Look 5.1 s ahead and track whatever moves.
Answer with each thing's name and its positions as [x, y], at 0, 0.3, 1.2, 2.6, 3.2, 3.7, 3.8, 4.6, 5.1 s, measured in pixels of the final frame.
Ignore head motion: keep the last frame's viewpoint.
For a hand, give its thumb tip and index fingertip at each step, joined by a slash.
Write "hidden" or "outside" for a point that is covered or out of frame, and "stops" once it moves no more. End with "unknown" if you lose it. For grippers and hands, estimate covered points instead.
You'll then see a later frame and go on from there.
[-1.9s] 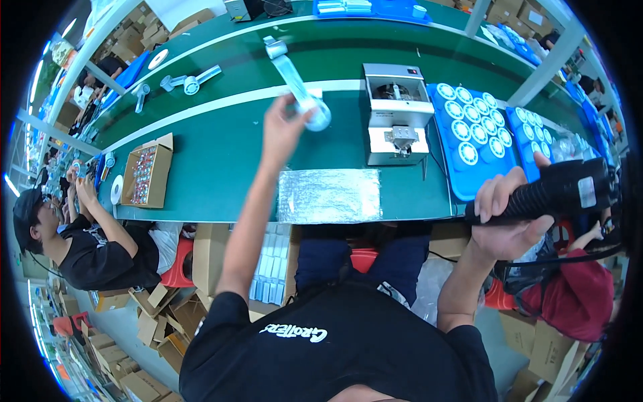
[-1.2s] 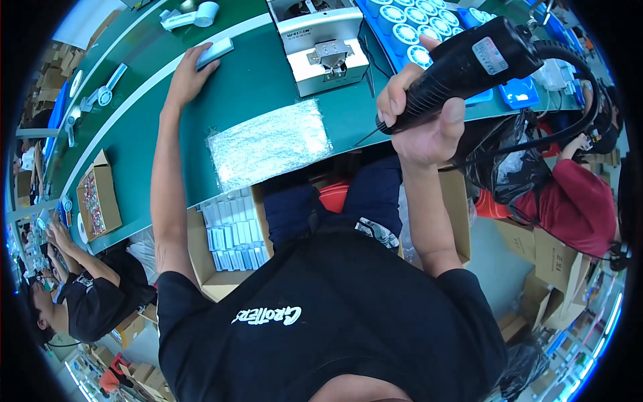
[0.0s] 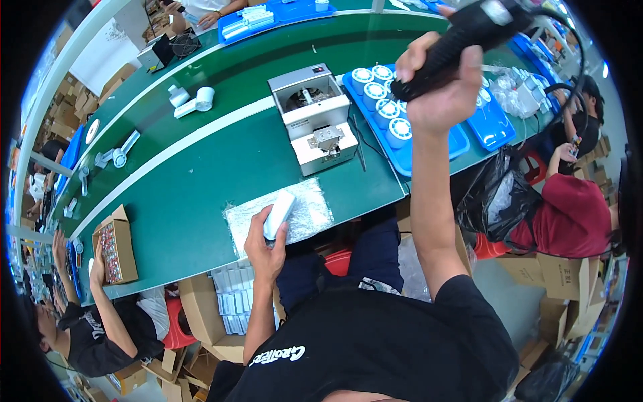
black electric screwdriver: [462, 42] [378, 55] [289, 108] [289, 108] [289, 108] [289, 108] [289, 108] [289, 108] [315, 99]
light blue fan handle: [278, 214] [263, 212] [249, 211] [273, 171] [329, 189] [322, 186] [323, 188] [322, 194] [273, 189]
round light blue fan head: [399, 132] [399, 132] [399, 133] [316, 216] [316, 210] [308, 206] [308, 207] [310, 209] [296, 202]
left hand: [282, 223]/[271, 208] [270, 221]/[255, 206] [250, 220]/[245, 202] [290, 180]/[285, 166] [326, 210]/[317, 182] [329, 216]/[308, 182] [329, 215]/[309, 182] [330, 218]/[314, 189] [314, 209]/[295, 184]
right hand: [471, 52]/[426, 37] [357, 95]/[365, 69] [394, 144]/[408, 122] [323, 231]/[314, 198] [326, 203]/[323, 175] [314, 199]/[319, 170] [314, 201]/[319, 171] [323, 196]/[324, 169] [329, 57]/[308, 46]

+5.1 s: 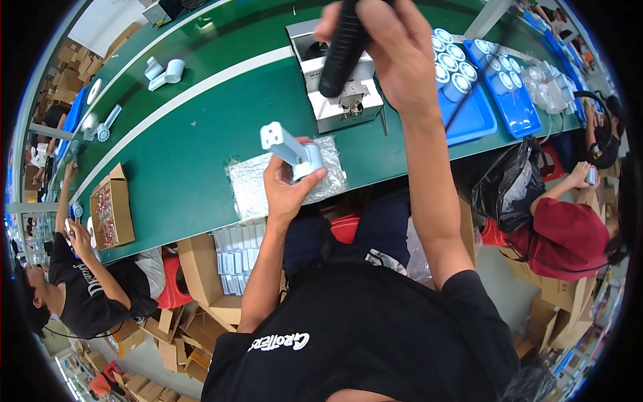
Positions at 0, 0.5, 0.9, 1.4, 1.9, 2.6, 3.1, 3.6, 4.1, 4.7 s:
black electric screwdriver: [347, 42] [425, 48] [392, 43] [429, 53] [370, 61] [367, 58] [406, 28] [417, 31] [388, 62] [371, 60]
light blue fan handle: [283, 146] [310, 148] [314, 144] [310, 134] [314, 132] stops
right hand: outside [493, 14]/outside outside [547, 43]/outside [481, 47]/outside [450, 67]/[331, 75] outside [497, 19]/outside [519, 82]/outside [504, 75]/outside

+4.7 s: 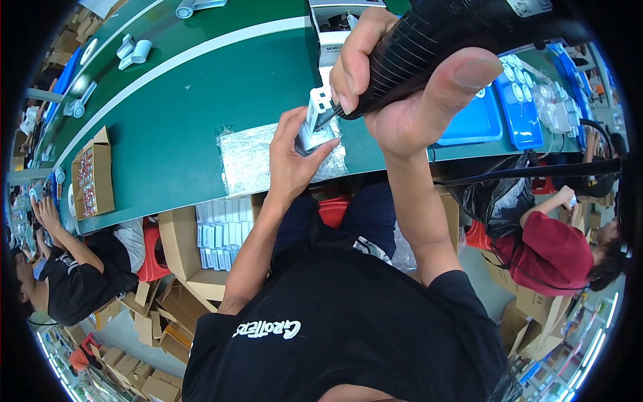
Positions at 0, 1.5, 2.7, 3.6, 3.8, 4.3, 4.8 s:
black electric screwdriver: [437, 45] [455, 40] [517, 65] [458, 41] [458, 40] [422, 27] [394, 19]
right hand: [565, 109]/outside [534, 66]/[405, 18] [570, 144]/[471, 8] [506, 106]/[359, 57] [502, 97]/outside [454, 68]/outside [415, 46]/outside

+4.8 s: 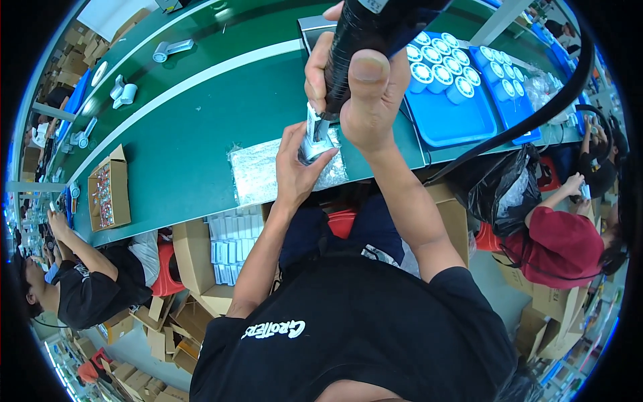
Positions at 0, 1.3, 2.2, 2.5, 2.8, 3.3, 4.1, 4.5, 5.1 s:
black electric screwdriver: [364, 35] [387, 18] stops
light blue fan handle: [316, 125] [196, 46] stops
round light blue fan head: [318, 149] [221, 31] stops
bunch of light blue fan handles: hidden hidden hidden hidden hidden [227, 269] [217, 269] [163, 194] [285, 84]
left hand: [335, 152]/[317, 123] [104, 257]/[100, 226] outside/[104, 387] [149, 261]/[151, 256] [255, 256]/[252, 254] [246, 251]/[218, 243] [210, 264]/[209, 264] [172, 218]/[155, 166] [292, 95]/[296, 56]
right hand: [369, 55]/[330, 14] [367, 182]/[368, 157] [472, 103]/[484, 93] [512, 129]/[519, 126] [515, 157]/[496, 153] [478, 151]/[489, 151] [476, 156]/[489, 152] [484, 142]/[476, 135] [477, 150]/[469, 133]

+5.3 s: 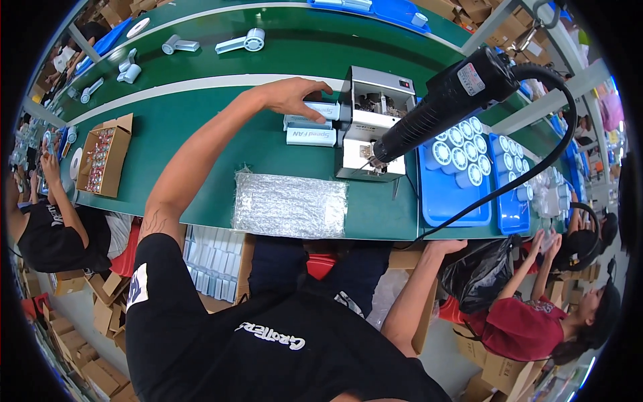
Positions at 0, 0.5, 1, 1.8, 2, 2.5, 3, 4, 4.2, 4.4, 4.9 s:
bunch of light blue fan handles: hidden hidden hidden [222, 200] [222, 200] [216, 192] [220, 199] [252, 202] [254, 199] [257, 199] [266, 194]
left hand: [321, 122]/[329, 92] [298, 113]/[300, 105] [274, 137]/[281, 113] [218, 235]/[217, 232] [230, 223]/[230, 219] [229, 189]/[220, 196] [229, 199]/[228, 201] [258, 200]/[247, 204] [257, 197]/[246, 203] [252, 197]/[250, 206] [256, 195]/[253, 198]
right hand: [466, 230]/[463, 211] [467, 229]/[465, 212] [475, 223]/[471, 217] [440, 244]/[449, 229] [432, 263]/[435, 239] [412, 261]/[414, 241] [426, 267]/[423, 246] [406, 259]/[412, 241] stops

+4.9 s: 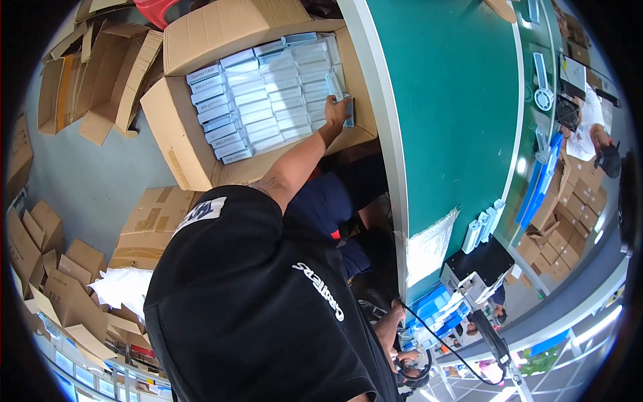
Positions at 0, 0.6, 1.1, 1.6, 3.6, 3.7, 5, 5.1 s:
bunch of light blue fan handles: [340, 97] [359, 117] [422, 191] [461, 187] [462, 230] stops
left hand: [348, 102]/[339, 97] [314, 94]/[308, 82] [396, 231]/[418, 186] [460, 245]/[471, 244] [215, 133]/[215, 122] [215, 133]/[215, 122] [215, 112]/[211, 97] [215, 108]/[211, 94]
right hand: [390, 304]/[397, 297] [410, 298]/[410, 294] [404, 303]/[411, 295] [399, 302]/[408, 292] [389, 297]/[392, 302] [389, 297]/[392, 302] unknown

